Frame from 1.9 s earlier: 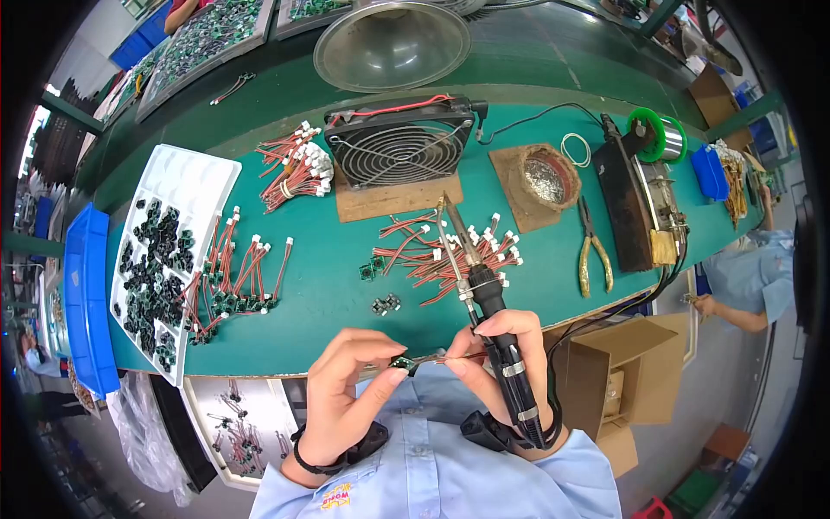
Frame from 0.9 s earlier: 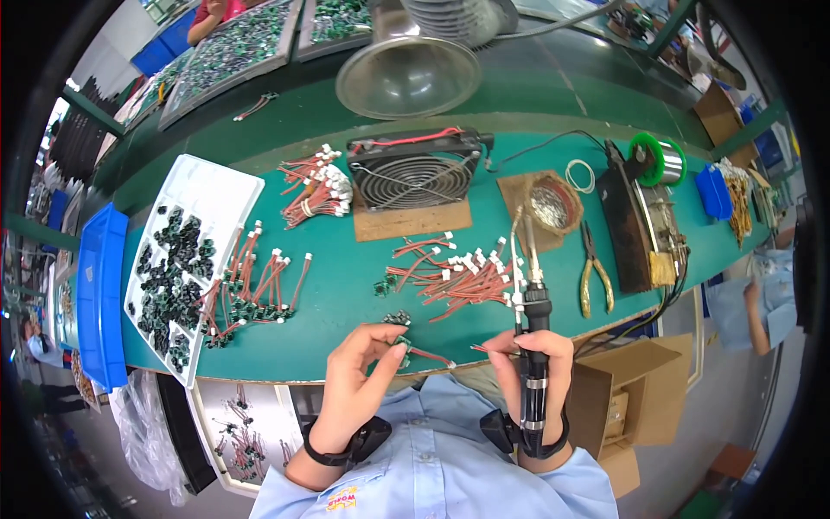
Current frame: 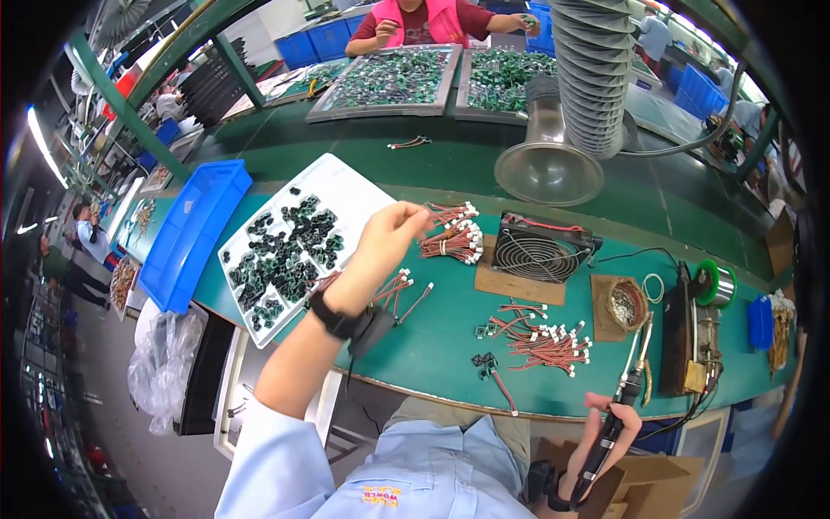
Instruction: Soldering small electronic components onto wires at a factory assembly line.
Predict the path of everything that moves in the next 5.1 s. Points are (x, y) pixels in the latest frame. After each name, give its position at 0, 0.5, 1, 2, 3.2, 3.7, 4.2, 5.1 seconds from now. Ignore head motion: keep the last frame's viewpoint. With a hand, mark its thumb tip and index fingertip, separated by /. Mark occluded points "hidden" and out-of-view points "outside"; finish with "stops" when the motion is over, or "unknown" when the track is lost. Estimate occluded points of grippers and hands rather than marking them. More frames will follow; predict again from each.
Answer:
black soldering iron with solder feed tube: (622, 402) (578, 371) (575, 353) (587, 351) (555, 361) (548, 358) stops
red-black wire with white connector: hidden hidden hidden (541, 380) (526, 394) (522, 390) (521, 395) (524, 397)
left hand: (425, 218)/(425, 225) (459, 373)/(461, 358) (460, 365)/(461, 350) (482, 379)/(488, 363) (496, 364)/(510, 362) (490, 368)/(505, 367) stops
right hand: (590, 412)/(612, 405) (559, 385)/(567, 373) (561, 369)/(564, 353) (568, 360)/(577, 353) (510, 396)/(542, 376) (503, 394)/(532, 373) (500, 397)/(533, 377) (503, 399)/(537, 379)

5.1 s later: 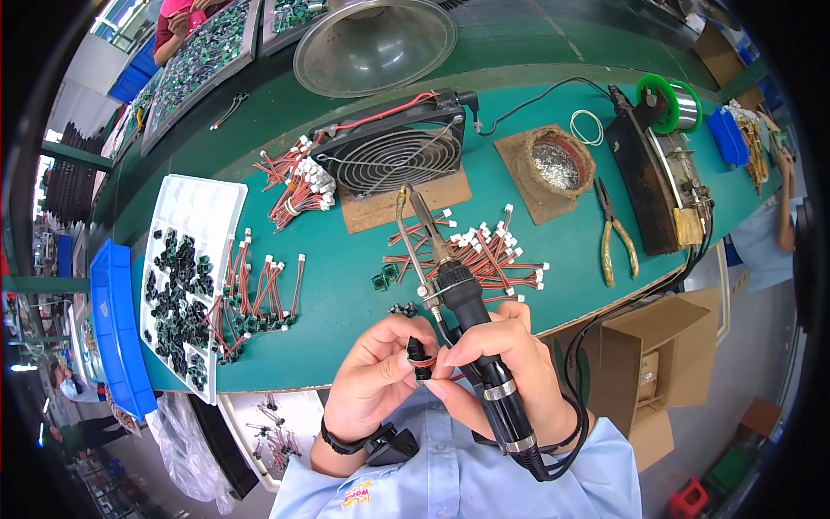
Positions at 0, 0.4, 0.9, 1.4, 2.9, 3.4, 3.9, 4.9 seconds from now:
black soldering iron with solder feed tube: (471, 314) (470, 314) (469, 317) (494, 297) (501, 399) stops
small green circuit board with attached lead: (418, 358) (418, 358) (419, 359) (414, 350) (397, 325) hidden hidden (397, 331)
red-black wire with white connector: (455, 376) (456, 375) (454, 375) (453, 358) (437, 300) hidden hidden (438, 304)
left hand: (402, 356)/(423, 339) (405, 357)/(421, 337) (406, 361)/(416, 340) (414, 357)/(414, 337) (394, 335)/(388, 331) unknown
right hand: (434, 379)/(458, 355) (438, 379)/(459, 358) (442, 379)/(454, 358) (440, 369)/(462, 336) (495, 435)/(503, 412) stops

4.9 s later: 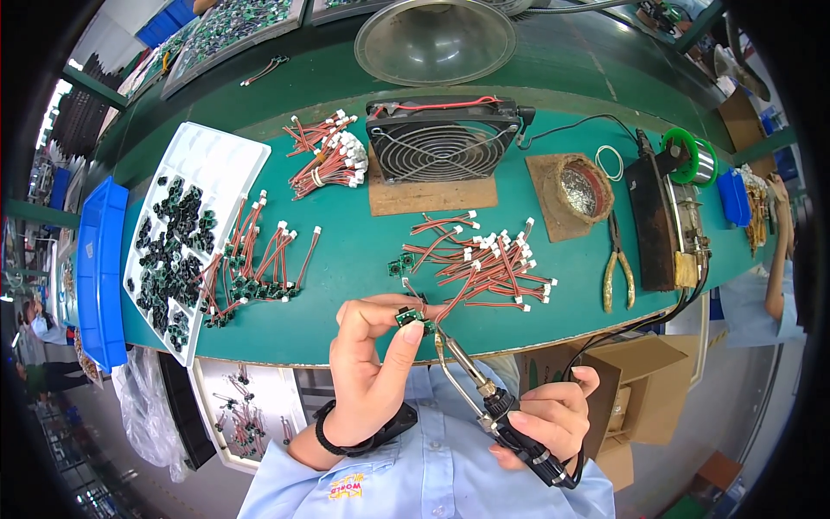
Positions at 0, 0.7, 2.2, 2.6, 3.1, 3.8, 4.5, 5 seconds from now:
black soldering iron with solder feed tube: (501, 405) (584, 405) (583, 362) (551, 324) (504, 294) (523, 309) (501, 311) (496, 318)
small green circuit board with attached lead: (412, 319) (404, 317) (248, 294) hidden hidden hidden hidden hidden
small green circuit board: (412, 301) (412, 301) (412, 301) (412, 301) (417, 321) (439, 364) (434, 373) (434, 375)
red-black wire with white connector: hidden hidden hidden hidden (477, 306) (483, 355) (478, 380) (473, 386)
left hand: (410, 329)/(402, 322) (402, 324)/(399, 316) (259, 293)/(243, 287) (380, 330)/(379, 310) (408, 330)/(414, 313) (431, 369)/(444, 355) (422, 371)/(436, 350) (420, 376)/(441, 352)
right hand: (487, 442)/(505, 416) (547, 447)/(578, 401) (564, 396)/(598, 346) (516, 343)/(525, 322) (496, 316)/(494, 311) (473, 359)/(511, 326) (448, 381)/(491, 341) (443, 386)/(483, 352)

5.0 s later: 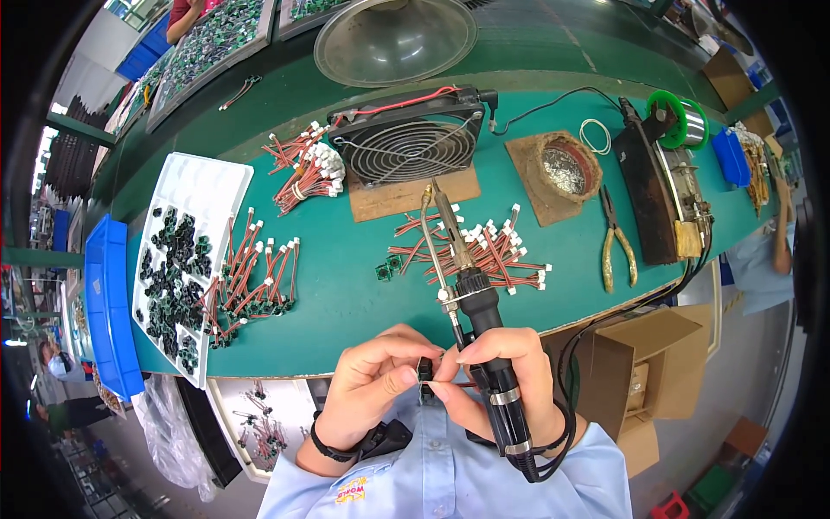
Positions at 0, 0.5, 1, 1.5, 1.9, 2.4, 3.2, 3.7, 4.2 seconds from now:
black soldering iron with solder feed tube: (482, 314) (483, 310) (479, 310) (482, 311) (488, 306) (556, 288) (503, 402) stops
small green circuit board: (425, 376) (429, 375) (429, 375) (433, 378) (432, 373) (422, 366) (402, 331) stops
red-black wire with white connector: (464, 385) (466, 382) (464, 379) (469, 375) (465, 366) (468, 351) (446, 300) stops
left hand: (412, 378)/(432, 353) (415, 376)/(435, 351) (414, 377)/(432, 352) (419, 380)/(433, 359) (429, 382)/(435, 364) (418, 368)/(412, 353) (410, 337)/(397, 327) stops
right hand: (436, 386)/(469, 350) (437, 384)/(472, 347) (436, 382)/(469, 343) (444, 382)/(474, 341) (445, 383)/(465, 337) (491, 366)/(542, 294) (493, 438)/(504, 409) stops

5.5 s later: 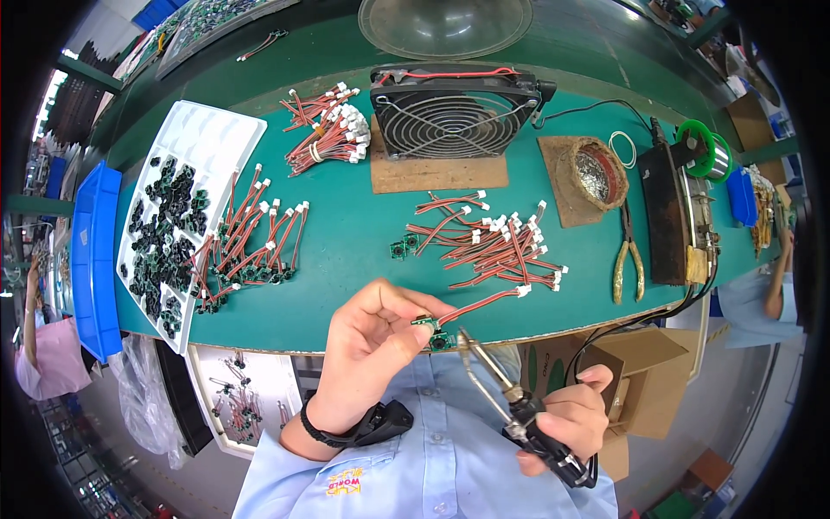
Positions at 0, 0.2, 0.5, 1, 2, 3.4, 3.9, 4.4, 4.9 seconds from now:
black soldering iron with solder feed tube: (525, 414) (517, 408) (513, 407) (512, 407) (616, 290) (522, 409) stops
small green circuit board: (433, 332) (434, 331) (432, 329) (431, 329) (429, 353) (439, 332) stops
red-black wire with white connector: (482, 302) (485, 301) (481, 301) (479, 297) (489, 333) (488, 300) stops
left hand: (426, 332)/(415, 319) (432, 333)/(419, 321) (432, 334)/(420, 323) (433, 333)/(421, 322) (415, 347)/(416, 331) (438, 340)/(427, 325) (437, 341)/(426, 326) unknown
right hand: (512, 450)/(538, 416) (501, 445)/(521, 416) (501, 441)/(519, 413) (498, 448)/(518, 413) (598, 290)/(629, 260) (509, 451)/(528, 420) (508, 447)/(526, 421) (503, 444)/(516, 425) (503, 456)/(525, 421)

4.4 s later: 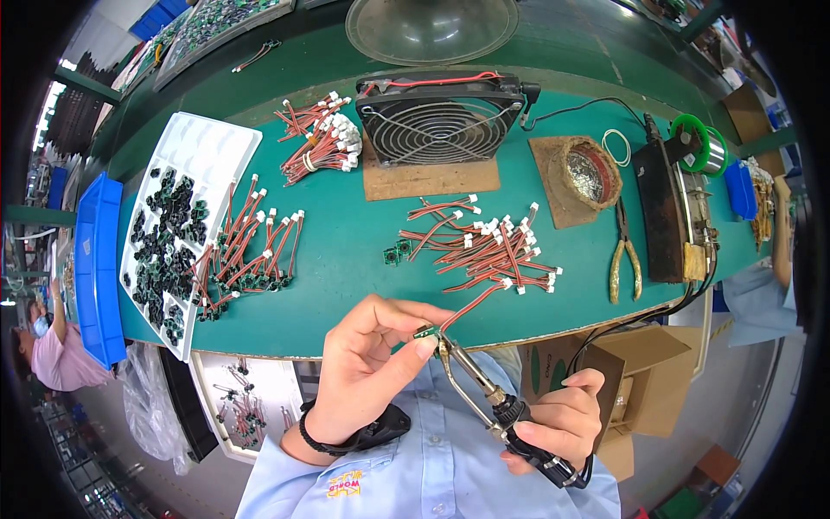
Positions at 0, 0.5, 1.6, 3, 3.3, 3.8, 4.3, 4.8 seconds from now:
black soldering iron with solder feed tube: (510, 413) (514, 414) (537, 419) (700, 314) (700, 313) (611, 307) (526, 232) (583, 259)
small green circuit board: (429, 337) (429, 337) (432, 341) (390, 372) (398, 376) (399, 354) (392, 339) (400, 324)
red-black wire with white connector: (476, 302) (475, 301) (472, 302) (439, 342) (445, 347) (448, 327) (435, 319) (444, 302)
right hand: (498, 447)/(510, 428) (499, 459)/(520, 424) (526, 464)/(547, 422) (698, 297)/(706, 302) (697, 295)/(707, 301) (576, 318)/(592, 309) (507, 249)/(516, 227) (520, 297)/(573, 265)

